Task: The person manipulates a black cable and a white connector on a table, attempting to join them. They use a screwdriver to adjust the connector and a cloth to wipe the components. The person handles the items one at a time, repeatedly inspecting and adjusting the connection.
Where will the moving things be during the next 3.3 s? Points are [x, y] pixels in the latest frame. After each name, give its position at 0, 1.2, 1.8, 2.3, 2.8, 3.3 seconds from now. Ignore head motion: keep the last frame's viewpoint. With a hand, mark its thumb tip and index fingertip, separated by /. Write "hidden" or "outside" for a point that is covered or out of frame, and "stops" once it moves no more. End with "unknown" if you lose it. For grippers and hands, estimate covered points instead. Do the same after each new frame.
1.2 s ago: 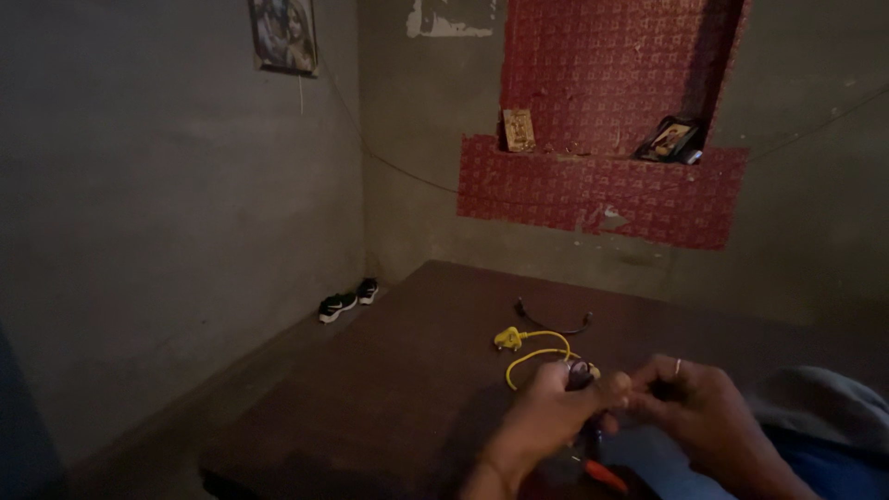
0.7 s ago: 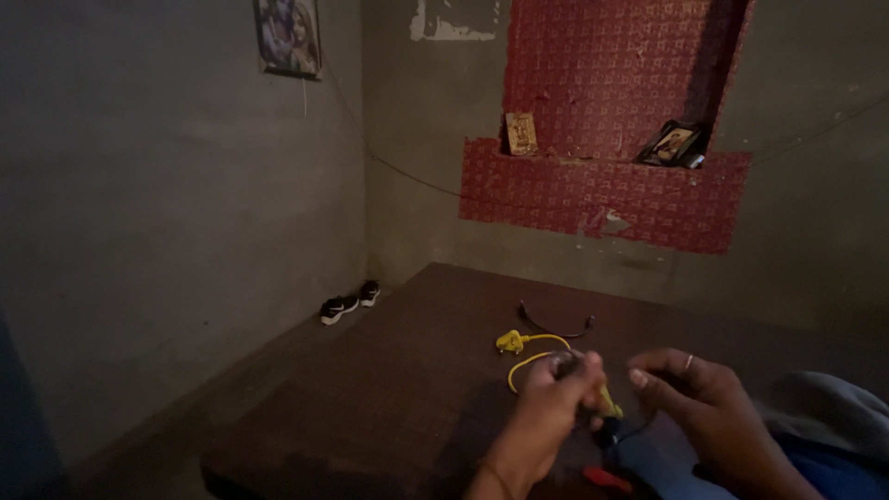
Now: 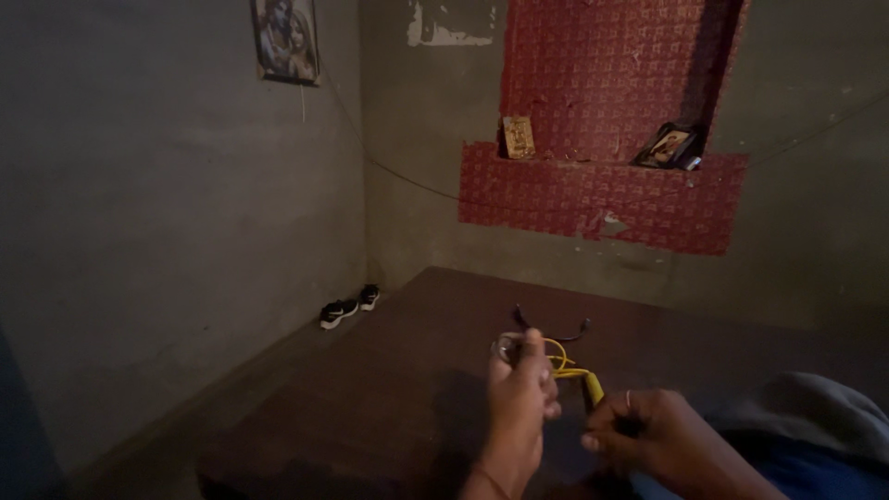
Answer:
black cable bundle: [535, 372] [567, 379] [569, 382] [572, 379] [576, 364] [600, 382]
left hand: [535, 333]/[535, 350] [551, 340]/[560, 346] [562, 374]/[582, 346] [592, 385]/[589, 368] [571, 352]/[565, 343] [598, 378]/[598, 372]
right hand: [588, 440]/[600, 443] [605, 420]/[610, 395] [596, 416]/[598, 408] [601, 409]/[598, 397] [600, 397]/[601, 409] [609, 403]/[617, 410]

